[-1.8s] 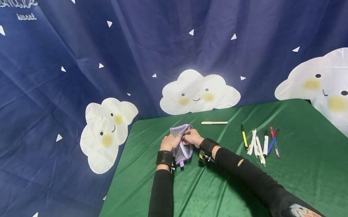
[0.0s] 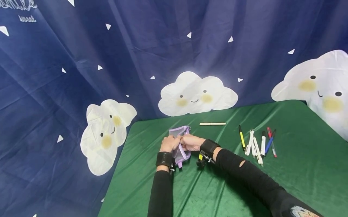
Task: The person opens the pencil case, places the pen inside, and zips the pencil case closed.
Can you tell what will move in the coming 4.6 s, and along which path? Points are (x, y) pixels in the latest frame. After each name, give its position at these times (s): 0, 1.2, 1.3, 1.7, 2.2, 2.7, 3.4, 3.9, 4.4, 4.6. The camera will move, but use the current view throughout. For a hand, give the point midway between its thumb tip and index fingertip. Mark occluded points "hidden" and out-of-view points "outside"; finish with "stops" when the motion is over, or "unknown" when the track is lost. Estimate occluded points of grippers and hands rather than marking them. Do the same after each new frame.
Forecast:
right hand: (177, 144) (181, 132) (181, 128) (187, 118) (197, 113) (204, 117) (205, 124) (208, 124) (204, 118) (202, 115)

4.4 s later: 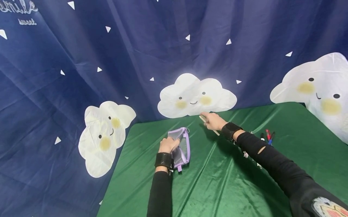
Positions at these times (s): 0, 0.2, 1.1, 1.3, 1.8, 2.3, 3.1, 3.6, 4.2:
cream pen: (209, 125) (207, 124) (197, 123) (195, 124) (190, 130) (187, 137) (184, 142) (182, 144) (179, 147)
right hand: (203, 120) (201, 117) (199, 114) (199, 115) (194, 121) (189, 129) (186, 134) (185, 137) (180, 144)

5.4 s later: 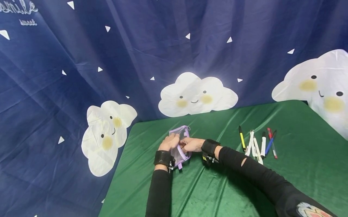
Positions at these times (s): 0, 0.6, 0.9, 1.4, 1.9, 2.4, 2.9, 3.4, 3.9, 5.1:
right hand: (180, 152) (178, 156) (178, 155) (179, 154) (184, 143) (197, 127) (218, 115) (231, 114) (236, 119) (239, 126)

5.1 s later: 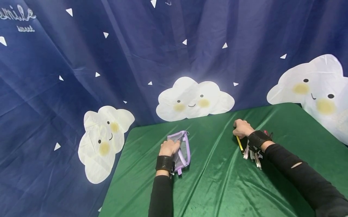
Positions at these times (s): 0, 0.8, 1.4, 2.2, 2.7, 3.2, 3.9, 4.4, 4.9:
yellow pen with black cap: (239, 140) (230, 135) (219, 127) (202, 121) (198, 126) (191, 132) (185, 141) (181, 146) (180, 151)
right hand: (236, 129) (227, 121) (220, 113) (205, 109) (199, 115) (194, 121) (187, 131) (182, 138) (181, 142)

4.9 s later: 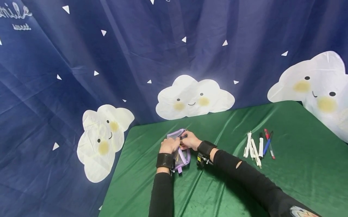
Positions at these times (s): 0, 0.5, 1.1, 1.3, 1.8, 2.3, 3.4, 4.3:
right hand: (180, 141) (179, 145) (181, 146) (181, 147) (179, 149) (176, 151) (184, 153) (191, 127)

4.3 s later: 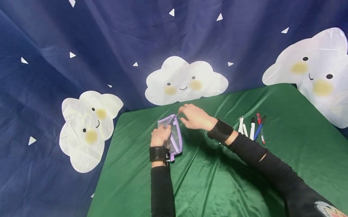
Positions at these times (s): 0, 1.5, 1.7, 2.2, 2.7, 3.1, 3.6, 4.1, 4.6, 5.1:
white pen: (240, 127) (240, 127) (239, 132) (241, 128) (239, 116) (231, 104) (217, 93) (200, 97) (186, 107) (179, 118)
right hand: (180, 117) (241, 116) (241, 118) (240, 114) (237, 102) (231, 90) (219, 77) (203, 82) (188, 94) (180, 106)

